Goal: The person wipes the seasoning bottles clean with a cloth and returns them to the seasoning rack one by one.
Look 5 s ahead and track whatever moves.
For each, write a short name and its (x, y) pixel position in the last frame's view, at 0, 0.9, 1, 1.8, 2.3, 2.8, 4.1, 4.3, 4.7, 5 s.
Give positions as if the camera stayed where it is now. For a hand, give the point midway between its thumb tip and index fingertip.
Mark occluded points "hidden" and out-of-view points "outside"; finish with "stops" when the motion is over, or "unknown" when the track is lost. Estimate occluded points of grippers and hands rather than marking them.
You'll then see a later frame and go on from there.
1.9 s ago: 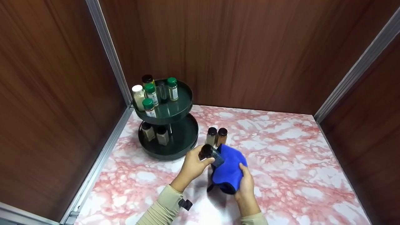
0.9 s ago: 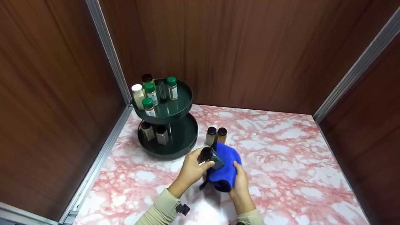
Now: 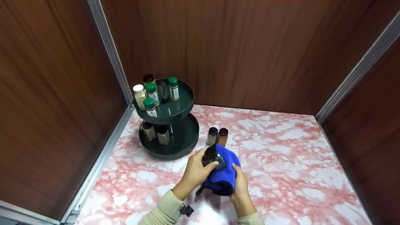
blue cloth with black trim: (225, 172) (225, 172) (226, 173) (228, 172) (228, 172) (232, 172) (239, 170) stops
black-capped jar of dark seasoning: (214, 159) (206, 148) (202, 145) (188, 135) (181, 131) stops
left hand: (219, 154) (210, 143) (207, 141) (193, 130) (186, 128) (184, 128) (184, 129) stops
right hand: (234, 160) (235, 165) (237, 165) (239, 165) (239, 165) (243, 165) (250, 165) stops

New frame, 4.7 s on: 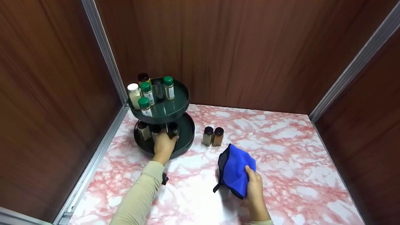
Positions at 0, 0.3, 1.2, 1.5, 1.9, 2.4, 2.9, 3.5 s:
left hand: (177, 132) (177, 131) (201, 133) (207, 133) (210, 132) (211, 132) (212, 131) (210, 136)

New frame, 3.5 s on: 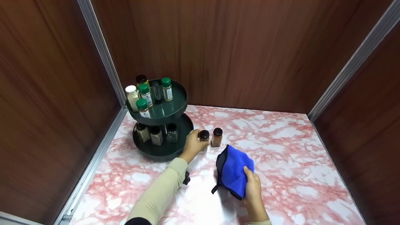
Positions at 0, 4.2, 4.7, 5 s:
blue cloth with black trim: (234, 171) (213, 172) (218, 166) (219, 176)
black-capped jar of gray-green seasoning: (204, 138) hidden (207, 168) (208, 168)
right hand: (246, 164) (219, 170) (225, 160) (228, 167)

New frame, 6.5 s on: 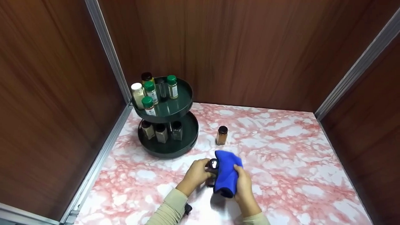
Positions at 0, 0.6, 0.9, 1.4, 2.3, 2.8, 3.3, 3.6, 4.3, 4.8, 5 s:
right hand: (235, 163) (231, 165) (236, 167) (241, 165) (235, 160) (226, 162) (229, 160) (227, 165) (228, 166) (227, 164) (230, 167)

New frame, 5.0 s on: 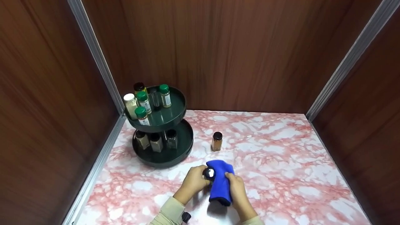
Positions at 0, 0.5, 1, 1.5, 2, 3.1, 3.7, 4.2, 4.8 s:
blue cloth with black trim: (221, 181) (217, 177) (225, 180) (228, 176) (224, 175) (218, 177) (217, 175) (219, 172) (224, 182)
right hand: (227, 172) (223, 170) (233, 171) (236, 169) (231, 168) (223, 170) (222, 168) (225, 167) (231, 174)

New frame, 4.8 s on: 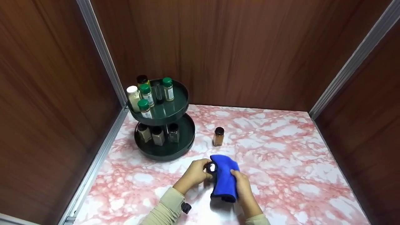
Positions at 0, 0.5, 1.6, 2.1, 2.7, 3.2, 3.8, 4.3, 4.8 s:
blue cloth with black trim: (225, 177) (228, 170) (220, 171) (220, 168) (221, 167) (224, 175) (220, 171) (223, 172) (223, 167)
left hand: (216, 170) (216, 166) (215, 169) (217, 169) (218, 169) (217, 169) (218, 169) (215, 166) (216, 160)
right hand: (232, 169) (235, 165) (225, 165) (226, 163) (228, 162) (230, 168) (226, 166) (229, 168) (228, 159)

